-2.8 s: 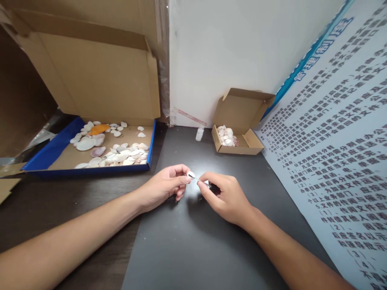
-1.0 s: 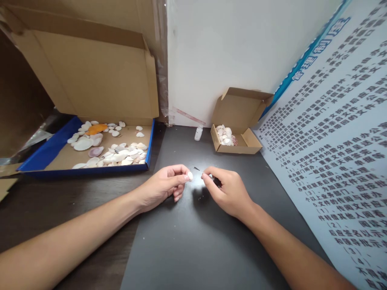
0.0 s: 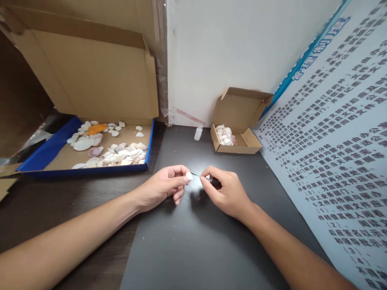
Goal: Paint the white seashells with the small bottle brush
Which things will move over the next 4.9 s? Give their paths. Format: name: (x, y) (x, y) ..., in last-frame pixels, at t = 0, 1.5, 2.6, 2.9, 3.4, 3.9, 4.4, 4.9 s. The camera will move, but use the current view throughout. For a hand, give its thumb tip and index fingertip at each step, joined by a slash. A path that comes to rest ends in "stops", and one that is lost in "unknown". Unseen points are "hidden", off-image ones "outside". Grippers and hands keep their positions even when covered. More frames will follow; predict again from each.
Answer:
right hand: (202, 181)/(202, 186) (201, 182)/(205, 192) (202, 182)/(209, 194) (201, 182)/(207, 195) (199, 184)/(204, 194) (203, 180)/(209, 190) stops

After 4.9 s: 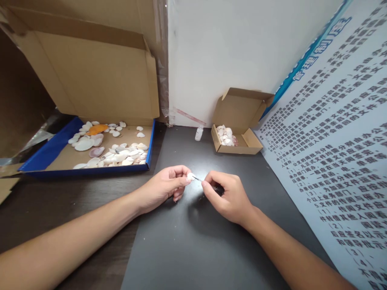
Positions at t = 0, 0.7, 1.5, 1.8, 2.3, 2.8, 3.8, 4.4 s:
left hand: (196, 180)/(190, 180) (192, 181)/(189, 180) (195, 179)/(190, 180) (196, 177)/(191, 180) (193, 172)/(190, 180) stops
right hand: (203, 181)/(210, 192) (200, 184)/(203, 191) (201, 181)/(203, 193) (203, 178)/(205, 190) (204, 180)/(205, 187) (204, 180)/(203, 185) (202, 183)/(204, 194) (202, 182)/(207, 190)

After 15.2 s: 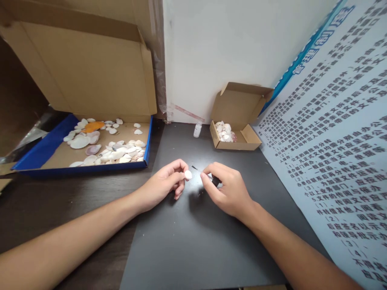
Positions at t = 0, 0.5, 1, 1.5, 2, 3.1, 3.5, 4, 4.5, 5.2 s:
small white seashell: (188, 175) (188, 174) (188, 173) (189, 172) (189, 172) (184, 164) stops
small brush with black cap handle: (206, 176) (204, 177) (204, 178) (204, 177) (204, 178) (202, 167) (198, 167) (202, 164) (201, 163) (202, 167)
left hand: (188, 175)/(186, 176) (191, 173)/(186, 175) (192, 171)/(188, 175) (192, 170)/(190, 177) (193, 171)/(190, 177) (187, 164)/(183, 169) (188, 163)/(184, 169) (188, 163)/(183, 169) (188, 165)/(184, 170) (188, 167)/(182, 168)
right hand: (202, 177)/(202, 185) (201, 178)/(203, 186) (202, 177)/(203, 185) (201, 177)/(203, 184) (201, 177)/(203, 184) (198, 164)/(201, 168) (196, 164)/(202, 174) (198, 161)/(206, 170) (198, 163)/(206, 171) (197, 166)/(206, 173)

